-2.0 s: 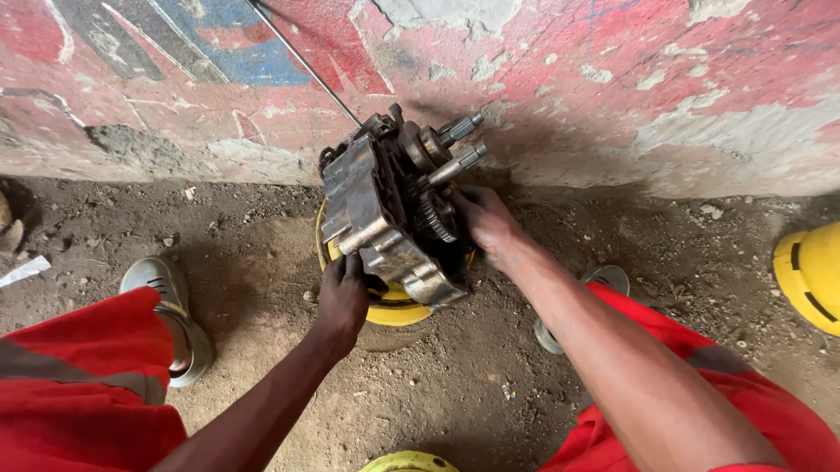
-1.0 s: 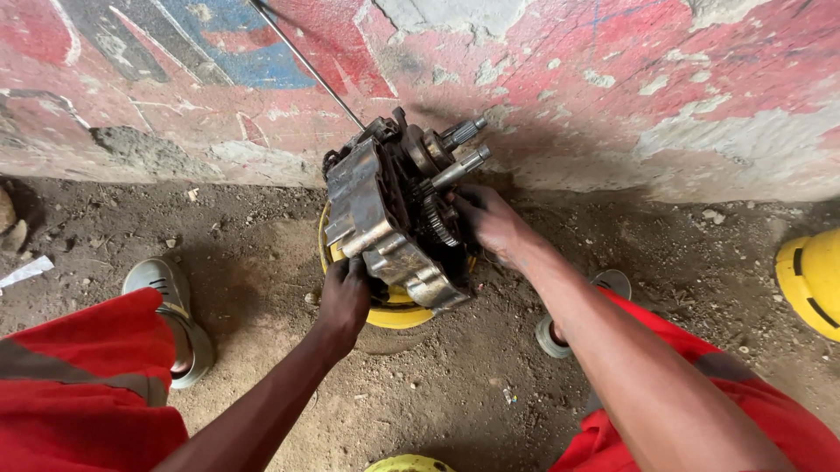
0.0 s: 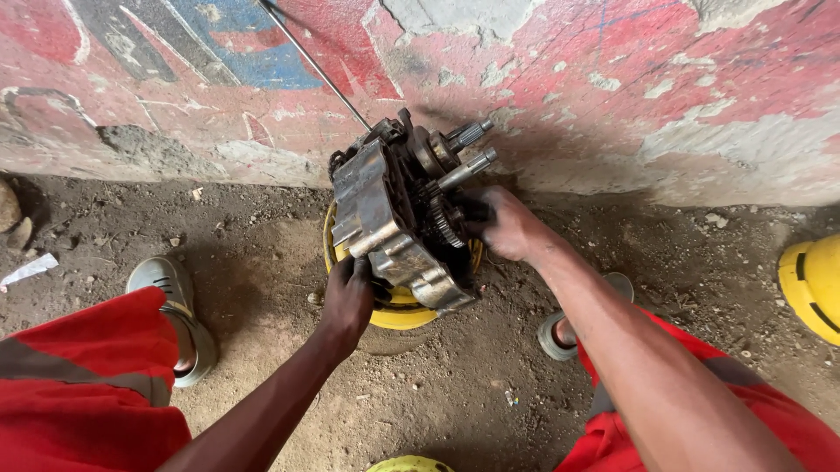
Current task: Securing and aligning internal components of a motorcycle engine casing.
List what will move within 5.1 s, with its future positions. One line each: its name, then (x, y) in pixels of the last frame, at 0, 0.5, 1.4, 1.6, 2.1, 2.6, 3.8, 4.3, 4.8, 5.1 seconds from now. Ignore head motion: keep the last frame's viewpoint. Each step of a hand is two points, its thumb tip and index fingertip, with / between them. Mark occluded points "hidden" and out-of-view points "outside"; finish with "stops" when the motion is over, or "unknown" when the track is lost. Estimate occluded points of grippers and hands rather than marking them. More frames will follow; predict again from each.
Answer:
left hand: (362, 256)/(384, 272) (361, 257)/(379, 264) (359, 257)/(374, 256) (364, 258)/(376, 259) (360, 260)/(372, 264) (365, 260)/(372, 257) (363, 260)/(368, 244) (357, 255)/(381, 275) stops
right hand: (460, 227)/(450, 208) (445, 217)/(447, 194) (461, 200)/(472, 238) (462, 199)/(470, 240) (460, 197)/(469, 238) (460, 198)/(466, 235) (455, 230)/(446, 205) (460, 228)/(452, 201) (461, 201)/(455, 222) (458, 205)/(448, 216)

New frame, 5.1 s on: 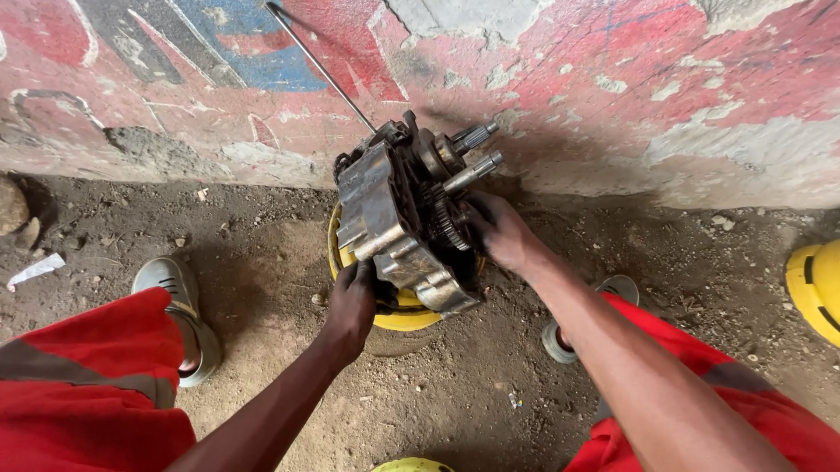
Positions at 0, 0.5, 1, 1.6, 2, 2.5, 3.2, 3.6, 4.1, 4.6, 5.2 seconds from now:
left hand: (360, 260)/(385, 271) (365, 258)/(385, 271) (360, 261)/(379, 262) (369, 261)/(386, 277) (362, 261)/(391, 289) (366, 263)/(374, 270) (369, 261)/(377, 254) (368, 264)/(383, 267) stops
right hand: (462, 208)/(453, 219) (461, 206)/(452, 209) (464, 205)/(459, 215) (460, 202)/(460, 222) (461, 200)/(460, 222) (464, 203)/(461, 224) (482, 153)/(487, 173) (481, 149)/(484, 174) (479, 145)/(485, 171) (481, 141)/(493, 178) (500, 134)/(484, 167)

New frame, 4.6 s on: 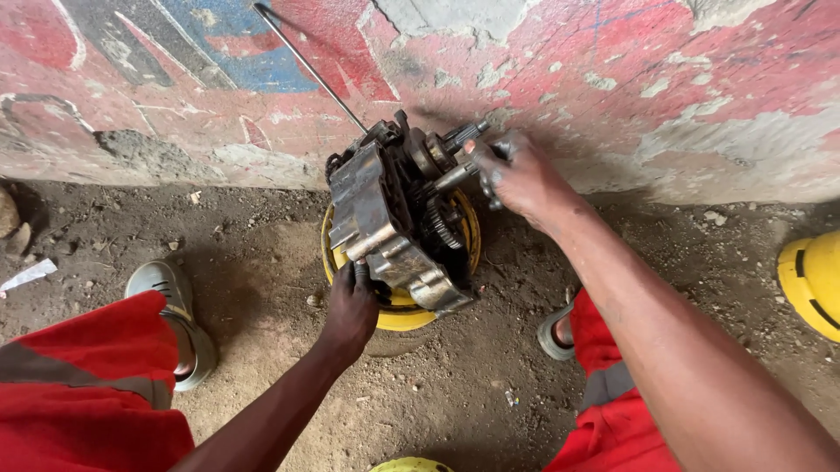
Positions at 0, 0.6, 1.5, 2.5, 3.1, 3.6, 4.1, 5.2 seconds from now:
right hand: (471, 138)/(484, 175) (488, 131)/(474, 165) (462, 226)/(452, 212) (453, 190)/(456, 208) (458, 200)/(458, 208) (452, 193)/(452, 210) (465, 181)/(473, 206) (467, 157)/(466, 157)

